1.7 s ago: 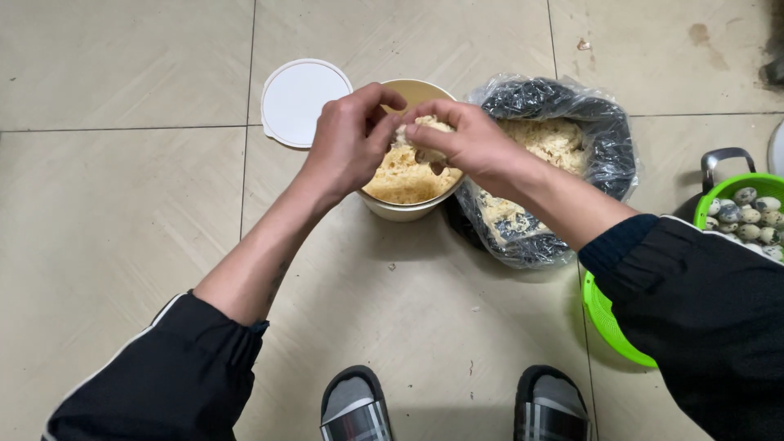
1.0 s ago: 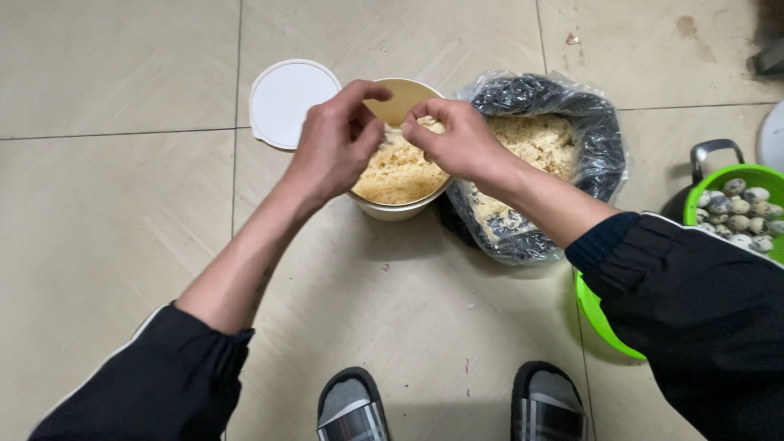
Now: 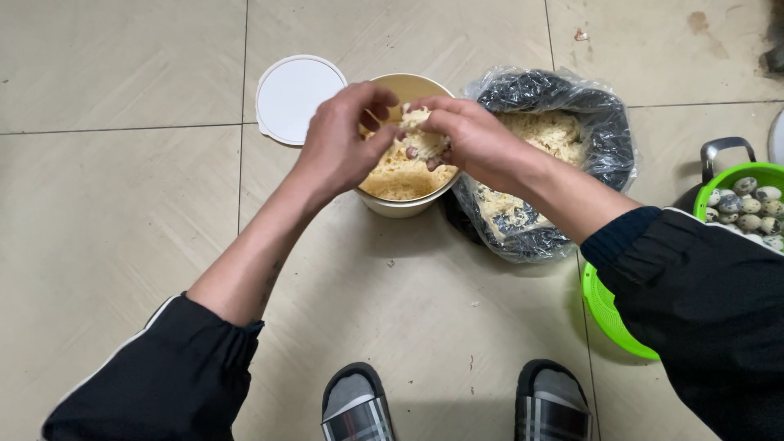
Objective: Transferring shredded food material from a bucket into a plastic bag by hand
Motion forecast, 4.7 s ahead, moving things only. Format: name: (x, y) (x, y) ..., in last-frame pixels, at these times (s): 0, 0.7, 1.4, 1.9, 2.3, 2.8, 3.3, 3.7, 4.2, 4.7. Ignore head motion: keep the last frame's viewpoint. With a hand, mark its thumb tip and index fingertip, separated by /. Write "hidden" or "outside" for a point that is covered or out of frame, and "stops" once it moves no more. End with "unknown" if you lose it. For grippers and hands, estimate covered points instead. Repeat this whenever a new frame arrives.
clump of pale shredded food: (421, 130) (425, 122) (432, 123) (432, 128) (428, 132) (432, 128) (435, 126) (449, 120) (446, 121) (442, 129)
left hand: (396, 131)/(395, 105) (395, 124)/(393, 142) (391, 129)/(383, 129) (383, 118)/(385, 126) (389, 130)/(390, 139) (398, 132)/(399, 131) (386, 133)/(383, 137) (376, 120)/(375, 132) (376, 99)/(369, 117) (391, 119)/(390, 118)
right hand: (423, 122)/(410, 110) (409, 122)/(409, 119) (416, 143)/(414, 111) (414, 116)/(406, 110) (413, 110)/(410, 124) (417, 126)/(417, 126) (420, 121)/(417, 124) (439, 113)/(435, 121) (438, 118)/(437, 117) (427, 127)/(424, 133)

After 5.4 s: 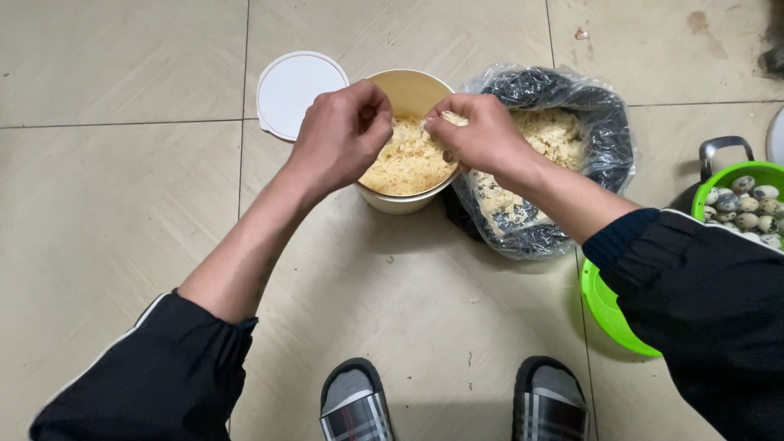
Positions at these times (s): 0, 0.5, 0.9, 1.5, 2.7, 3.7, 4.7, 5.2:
clump of pale shredded food: (448, 123) (435, 132) (431, 132) (431, 135) (437, 127) (437, 125) (432, 127) (430, 122)
left hand: (389, 118)/(388, 118) (395, 126)/(387, 134) (396, 121)/(396, 118) (397, 130)/(399, 119) (382, 127)/(385, 123) (414, 132)/(409, 122) (424, 132)/(412, 114) (411, 136)/(409, 134)
right hand: (431, 122)/(427, 124) (429, 106)/(422, 114) (429, 117)/(424, 114) (438, 116)/(426, 117) (429, 117)/(422, 113) (422, 125)/(420, 127) (419, 131)/(411, 111) (421, 119)/(413, 111)

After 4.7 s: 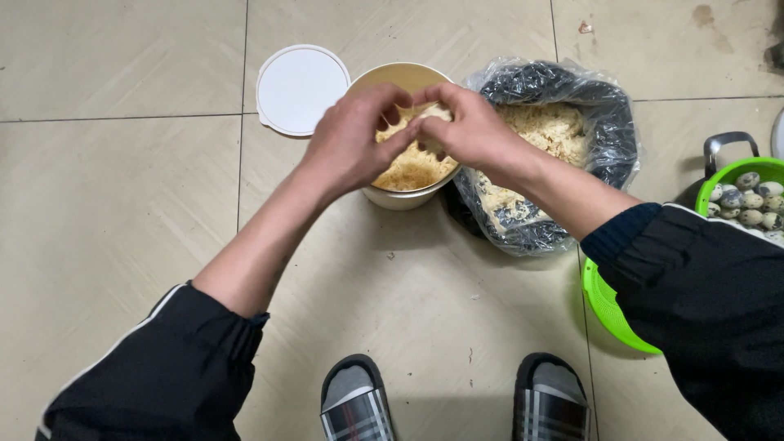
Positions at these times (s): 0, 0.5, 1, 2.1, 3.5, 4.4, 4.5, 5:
clump of pale shredded food: (431, 121) (429, 116) (429, 116) (437, 122) (438, 118) (439, 113) (447, 111) (426, 117)
left hand: (422, 126)/(410, 109) (409, 130)/(407, 128) (422, 132)/(408, 131) (396, 115)/(398, 122) (399, 107)/(397, 115) (401, 116)/(396, 125) (392, 109)/(386, 119) (403, 128)/(401, 130)
right hand: (418, 125)/(409, 105) (420, 114)/(411, 106) (419, 135)/(410, 102) (411, 116)/(415, 125) (408, 122)/(412, 121) (410, 119)/(417, 102) (425, 118)/(424, 101) (412, 125)/(406, 112)

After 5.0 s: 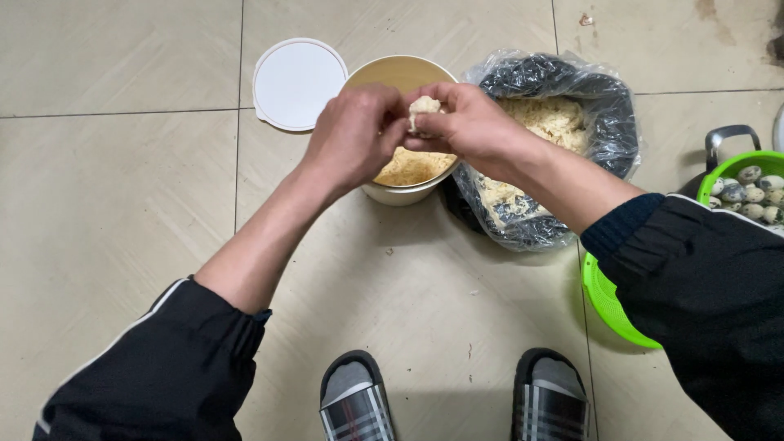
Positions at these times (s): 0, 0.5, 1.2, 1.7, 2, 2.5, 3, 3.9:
clump of pale shredded food: (424, 111) (441, 112) (434, 116) (439, 117) (419, 114) (428, 111) (441, 109) (421, 121)
left hand: (400, 123)/(399, 125) (392, 103)/(380, 117) (412, 119)/(399, 119) (383, 95)/(371, 118) (415, 129)/(405, 113) (382, 86)/(369, 109) (383, 94)/(374, 113) (387, 126)/(379, 131)
right hand: (410, 120)/(403, 106) (417, 114)/(416, 119) (409, 119)/(414, 124) (421, 118)/(422, 120) (420, 131)/(397, 97) (425, 103)/(413, 110) (424, 106)/(421, 115) (430, 134)/(413, 103)

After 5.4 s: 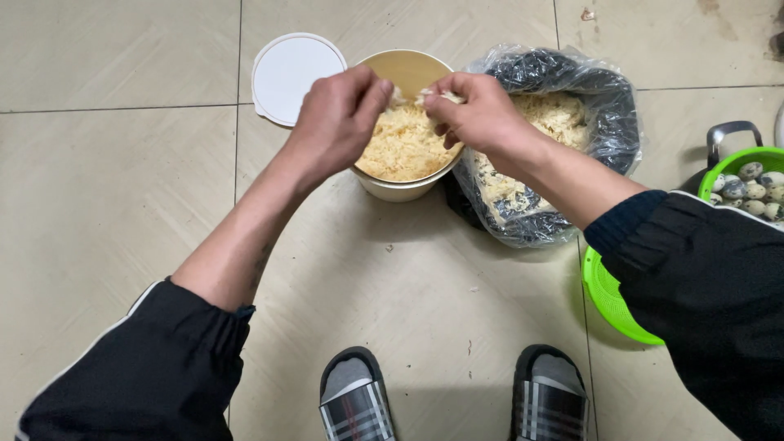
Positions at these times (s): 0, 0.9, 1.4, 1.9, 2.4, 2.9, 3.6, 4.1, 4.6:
clump of pale shredded food: (441, 100) (438, 107) (415, 106) (435, 109) (429, 108) (423, 118) (423, 107) (420, 109) (432, 110)
left hand: (389, 84)/(382, 111) (388, 96)/(383, 113) (400, 112)/(397, 116) (379, 89)/(370, 105) (384, 81)/(374, 105) (407, 109)/(404, 99) (399, 106)/(392, 114) (392, 101)/(391, 109) (391, 100)/(386, 104)
right hand: (428, 101)/(423, 102) (420, 102)/(421, 111) (417, 110)/(407, 99) (427, 100)/(420, 98) (416, 107)/(411, 113) (408, 106)/(408, 102) (415, 110)/(411, 92) (406, 108)/(404, 95) (424, 107)/(416, 101)

